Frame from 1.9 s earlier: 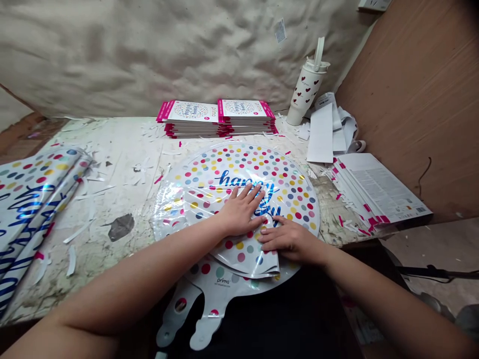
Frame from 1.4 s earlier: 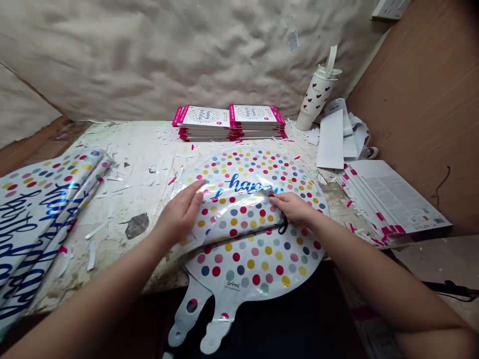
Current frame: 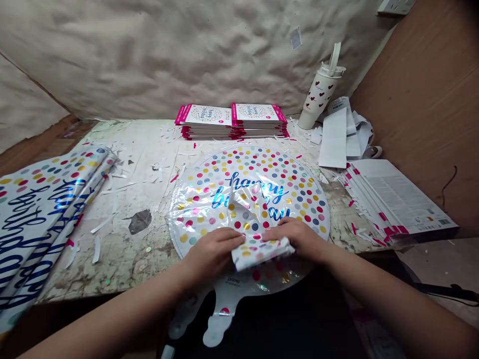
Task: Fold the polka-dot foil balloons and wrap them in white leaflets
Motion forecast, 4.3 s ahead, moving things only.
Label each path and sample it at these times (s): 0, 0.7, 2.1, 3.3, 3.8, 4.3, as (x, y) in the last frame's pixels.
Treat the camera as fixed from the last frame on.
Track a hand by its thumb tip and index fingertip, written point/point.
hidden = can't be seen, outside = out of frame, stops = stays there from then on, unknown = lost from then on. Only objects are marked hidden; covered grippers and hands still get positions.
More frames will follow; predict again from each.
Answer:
polka-dot foil balloon: (259, 237) (252, 206) (253, 255) (299, 205) (302, 206) (303, 217)
white leaflet sleeve with pink trim: (403, 195) (403, 195) (303, 217) hidden (255, 262) (257, 264)
left hand: (236, 246)/(247, 242) (232, 198)/(230, 203) (230, 247)/(237, 238) unknown
right hand: (274, 243)/(264, 240) (246, 209)/(254, 190) (279, 236)/(266, 190) (304, 205)/(304, 201) (308, 204)/(305, 199) (304, 218)/(299, 215)

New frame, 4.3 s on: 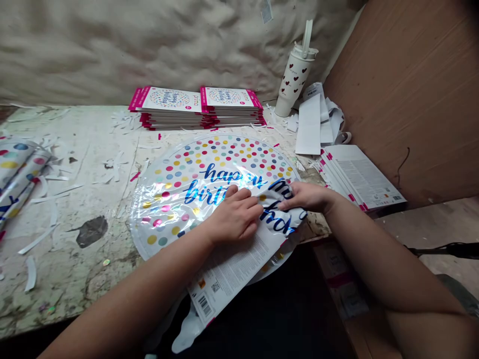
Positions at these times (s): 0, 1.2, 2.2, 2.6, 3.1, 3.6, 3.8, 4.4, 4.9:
polka-dot foil balloon: (280, 207) (239, 175) hidden hidden hidden hidden hidden hidden hidden
white leaflet sleeve with pink trim: (234, 261) (249, 173) (239, 256) (236, 260) (221, 208) (211, 213) (215, 212) (212, 201) (210, 203)
left hand: (256, 220)/(253, 219) (228, 203)/(201, 151) (221, 226)/(218, 242) (222, 228)/(222, 249) (216, 231)/(214, 226) (210, 259)/(222, 253) (215, 262)/(230, 252) (210, 225)/(217, 223) (207, 256)/(219, 255)
right hand: (280, 208)/(276, 205) (264, 193)/(258, 172) (230, 216)/(225, 220) (231, 224)/(229, 230) (250, 249)/(240, 216) (242, 250)/(227, 242) (241, 257)/(229, 245) (236, 220)/(233, 214) (238, 232)/(227, 223)

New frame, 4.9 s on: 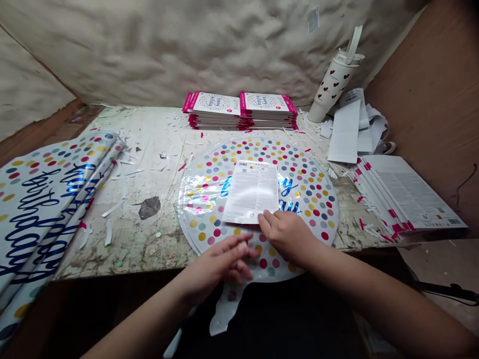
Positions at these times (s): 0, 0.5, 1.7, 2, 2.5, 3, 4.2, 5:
white leaflet sleeve with pink trim: (252, 193) (254, 199) (213, 101) stops
polka-dot foil balloon: (258, 196) (258, 196) (258, 196) (258, 196) (260, 193) (260, 197) (254, 169) (256, 174)
left hand: (245, 241)/(252, 243) (242, 221)/(247, 224) (203, 110)/(213, 103) (226, 107)/(231, 108) (258, 270)/(257, 276) (231, 233)/(242, 229) (204, 174)/(198, 182) (228, 211)/(229, 191)
right hand: (269, 226)/(258, 216) (260, 237)/(253, 218) (318, 190)/(314, 183) (303, 247)/(289, 235) (307, 255)/(285, 245) (276, 232)/(269, 234) (309, 169)/(313, 178) (258, 213)/(261, 186)

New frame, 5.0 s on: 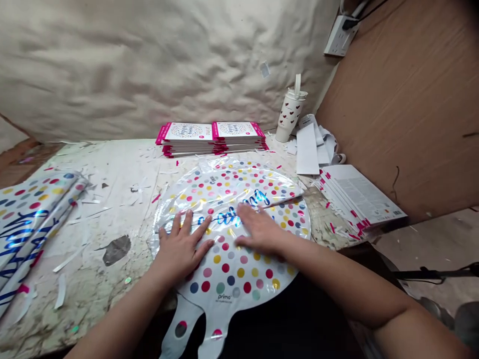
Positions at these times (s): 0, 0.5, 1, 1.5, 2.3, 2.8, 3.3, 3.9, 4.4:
polka-dot foil balloon: (234, 197) (228, 199) (198, 195) (192, 196) (231, 231) (239, 230) (240, 236) stops
left hand: (209, 240)/(209, 218) (253, 234)/(241, 209) unknown
right hand: (239, 236)/(240, 208) (270, 201)/(284, 187) (173, 248)/(171, 223) (179, 233)/(176, 218) (256, 258)/(240, 258) (257, 262)/(245, 264) (260, 264)/(248, 266) (283, 214)/(278, 218) (281, 238)/(267, 226)

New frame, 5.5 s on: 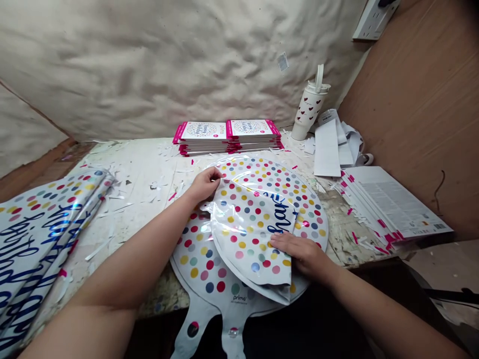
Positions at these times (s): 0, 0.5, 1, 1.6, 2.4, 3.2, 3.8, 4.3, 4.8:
polka-dot foil balloon: (253, 231) (248, 242) (250, 250) (235, 225) (248, 236) (252, 225) (249, 219) (248, 220) (260, 300)
white leaflet sleeve with pink trim: (397, 201) (397, 201) (397, 201) (397, 201) (397, 201) (397, 201) (397, 201) (392, 198) (286, 218)
left hand: (225, 183)/(226, 179) (234, 190)/(240, 185) (265, 229)/(274, 212) (209, 223)/(210, 203) (245, 256)/(251, 235) (237, 238)/(233, 250) (230, 222)/(228, 227) (236, 223)/(234, 213) (230, 272)/(243, 249)
right hand: (287, 250)/(270, 244) (282, 250)/(265, 246) (286, 260)/(270, 258) (274, 211)/(277, 222) (274, 294)/(258, 286) (269, 229)/(265, 232) (252, 226)/(252, 206) (434, 239)/(415, 215) (272, 244)/(261, 235)

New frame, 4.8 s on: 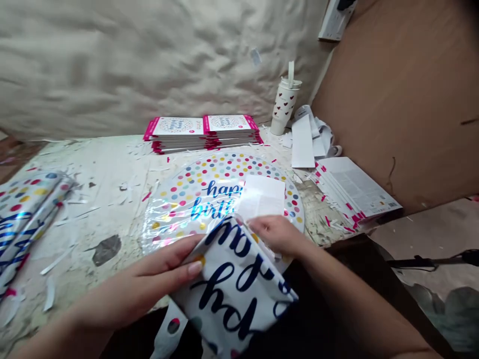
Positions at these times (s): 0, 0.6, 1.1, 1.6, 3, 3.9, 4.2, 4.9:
polka-dot foil balloon: (234, 284) (258, 209) (275, 196) (274, 202) hidden hidden hidden hidden
white leaflet sleeve with pink trim: (262, 207) (252, 239) (236, 248) (236, 264) (248, 204) (243, 256) (244, 254) (235, 216)
left hand: (203, 262)/(219, 239) (230, 221)/(235, 212) (218, 291)/(229, 286) (252, 225)/(253, 223) unknown
right hand: (249, 233)/(239, 226) (267, 213)/(262, 208) (279, 198)/(279, 194) (281, 207)/(281, 203) (257, 218)/(251, 202) (228, 239)/(224, 239) (233, 231)/(224, 231) (254, 246)/(241, 225)

